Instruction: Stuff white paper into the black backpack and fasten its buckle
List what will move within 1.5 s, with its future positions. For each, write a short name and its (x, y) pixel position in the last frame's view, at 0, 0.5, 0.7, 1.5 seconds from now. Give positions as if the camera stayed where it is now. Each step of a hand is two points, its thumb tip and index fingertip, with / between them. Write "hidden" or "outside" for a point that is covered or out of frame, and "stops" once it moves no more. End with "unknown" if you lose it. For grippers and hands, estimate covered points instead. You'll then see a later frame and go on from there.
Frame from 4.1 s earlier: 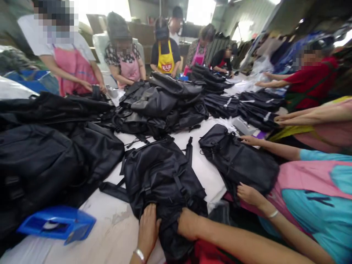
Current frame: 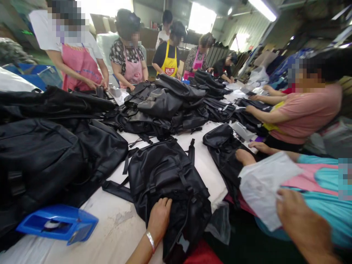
white paper sheet: (267, 188) (216, 186) (215, 185) (208, 213)
left hand: (165, 209)/(172, 202) (165, 195)/(167, 189) (176, 190)/(178, 198) (190, 206)/(190, 209)
right hand: (274, 201)/(273, 195) (227, 194)/(228, 194) (229, 198)/(228, 198) (224, 244)/(228, 249)

